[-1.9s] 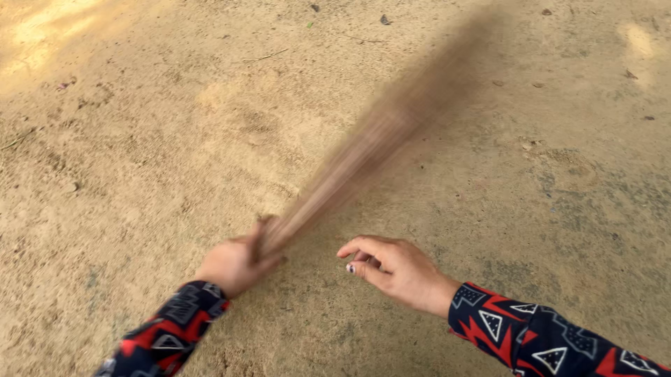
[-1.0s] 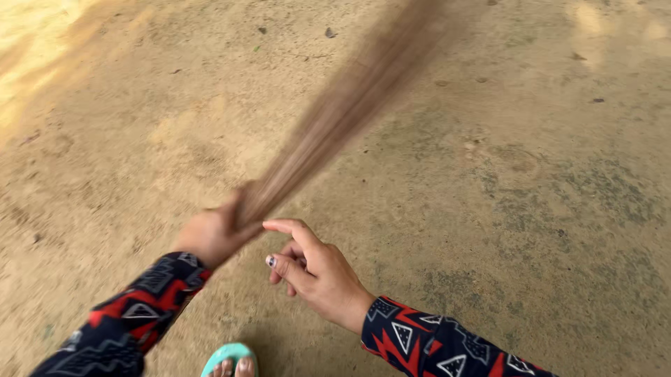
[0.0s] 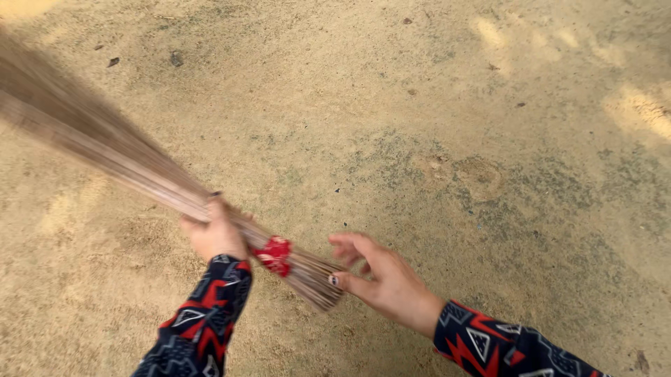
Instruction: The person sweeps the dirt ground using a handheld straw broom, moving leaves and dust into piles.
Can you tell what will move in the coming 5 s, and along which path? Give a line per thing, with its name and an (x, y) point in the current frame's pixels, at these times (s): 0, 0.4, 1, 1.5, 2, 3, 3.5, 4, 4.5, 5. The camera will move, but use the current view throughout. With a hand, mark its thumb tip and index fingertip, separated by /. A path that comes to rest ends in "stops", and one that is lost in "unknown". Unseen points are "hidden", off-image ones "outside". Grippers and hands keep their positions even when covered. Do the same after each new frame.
straw broom tied with red cloth: (147, 173) (410, 130) (557, 186) (240, 197) (347, 113) (343, 74) (523, 78) (243, 135) (250, 156) (199, 188)
left hand: (220, 201)/(199, 206) (431, 183)/(424, 186) (366, 142)/(350, 111) (329, 62)/(300, 30) (318, 95)/(303, 89) (335, 46)/(314, 33) (292, 69)/(271, 55) (217, 58)/(197, 29) (197, 101)/(175, 79) (147, 74)/(120, 62)
right hand: (334, 278)/(329, 237) (411, 210)/(440, 169) (509, 235)/(542, 233) (329, 245)/(311, 211) (373, 167)/(377, 153) (400, 129)/(405, 101) (485, 119)/(492, 123) (324, 160)/(309, 136) (331, 140)/(306, 129) (284, 164)/(260, 161)

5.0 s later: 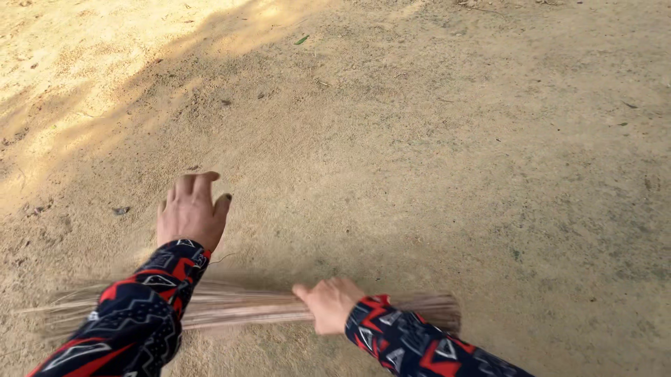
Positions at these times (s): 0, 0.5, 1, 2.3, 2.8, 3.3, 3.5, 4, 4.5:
straw broom tied with red cloth: (231, 308) (377, 205) outside (556, 151) (445, 129) (283, 209) (323, 150) (374, 118) (486, 99)
left hand: (230, 195)/(216, 176) (368, 190)/(360, 175) (462, 156)/(457, 141) (386, 131)/(378, 112) (313, 126)/(306, 108) (257, 99)/(247, 82) (246, 98)/(234, 86) (293, 15)/(277, 4) (432, 63)/(418, 55)
right hand: (326, 315)/(308, 295) (431, 276)/(432, 237) outside (505, 183)/(524, 185) (436, 173)/(443, 173) (364, 199)/(333, 190) (386, 176)/(376, 161) (416, 156)/(415, 140) (481, 147)/(496, 140)

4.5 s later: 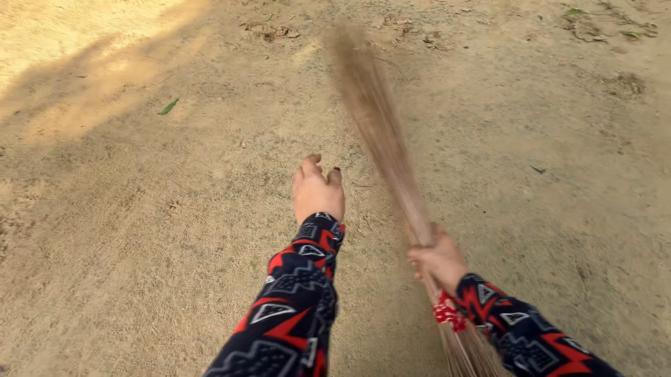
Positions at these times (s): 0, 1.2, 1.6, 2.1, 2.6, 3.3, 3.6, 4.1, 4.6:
straw broom tied with red cloth: (404, 188) (282, 165) (507, 164) (245, 172) (243, 190) (334, 114) (457, 105) (512, 128) (401, 66)
left hand: (336, 171)/(318, 158) (370, 109)/(362, 89) (258, 141)/(246, 130) (219, 115)/(205, 101) (193, 105)/(177, 96) (319, 61)/(300, 57) (352, 73)/(336, 70) (390, 67)/(381, 61) (402, 46)/(396, 34)
right hand: (410, 251)/(423, 233) (336, 220)/(344, 187) (472, 201)/(486, 202) (304, 194)/(294, 169) (313, 197)/(297, 186) (365, 156)/(365, 143) (455, 149)/(473, 135) (487, 165)/(509, 165) (405, 115)/(420, 103)

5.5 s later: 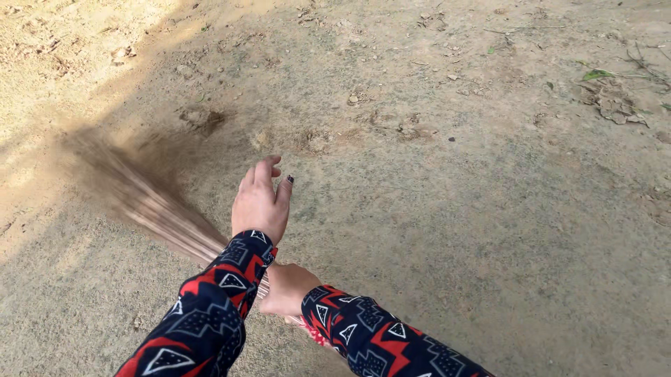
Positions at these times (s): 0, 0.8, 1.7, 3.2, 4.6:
straw broom tied with red cloth: (204, 243) (457, 194) (493, 145) (626, 138) (486, 88)
left hand: (287, 181)/(275, 161) (422, 153)/(407, 145) (502, 127)/(490, 103) (480, 97)/(474, 77) (409, 114)/(400, 99)
right hand: (267, 306)/(270, 273) (478, 269)/(499, 231) (509, 208)/(534, 176) (599, 182)/(606, 176) (527, 129)/(526, 101)

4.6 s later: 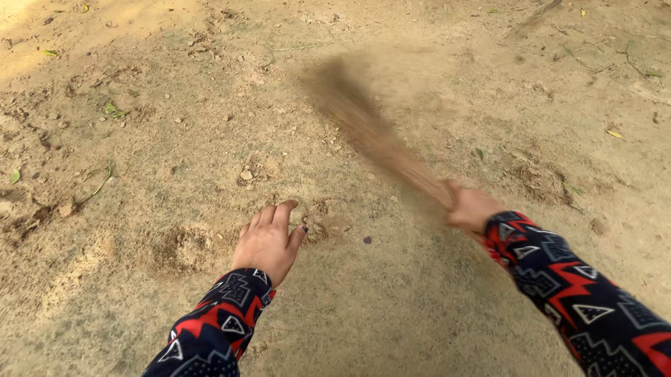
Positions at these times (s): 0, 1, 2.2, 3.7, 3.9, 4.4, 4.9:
straw broom tied with red cloth: (407, 165) (177, 208) outside (60, 248) outside (53, 98) (320, 132)
left hand: (303, 228)/(293, 202) (192, 239)/(214, 246) outside outside outside (80, 129)/(101, 136) (26, 137)/(36, 136)
right hand: (453, 223)/(452, 183) (214, 222)/(233, 215) outside outside outside (71, 143)/(90, 113) (275, 152)/(292, 147)

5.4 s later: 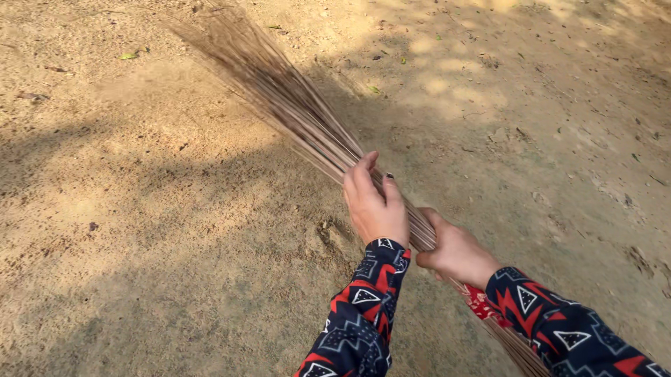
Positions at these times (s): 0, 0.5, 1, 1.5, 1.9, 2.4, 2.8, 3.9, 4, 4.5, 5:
straw broom tied with red cloth: (367, 183) (446, 184) (494, 195) (255, 128) (301, 141) (334, 175) (66, 264) (151, 127) (193, 116) (334, 128) (448, 163)
left hand: (386, 183)/(372, 157) (293, 183)/(281, 162) (200, 195)/(186, 178) (270, 183)/(267, 189) (315, 171)/(293, 171) (318, 236)/(288, 201) (109, 308)/(57, 318) (195, 172)/(169, 174) (236, 168)/(210, 168) (315, 164)/(305, 160) (294, 164)/(284, 154)
right hand: (419, 260)/(421, 216) (449, 236)/(461, 214) (442, 204)/(446, 205) (290, 160)/(284, 159) (312, 165)/(294, 184) (344, 196)/(330, 208) (334, 243)/(324, 260) (327, 205)/(319, 201) (317, 200)/(314, 178) (341, 185)/(343, 170) (409, 184)/(415, 187)

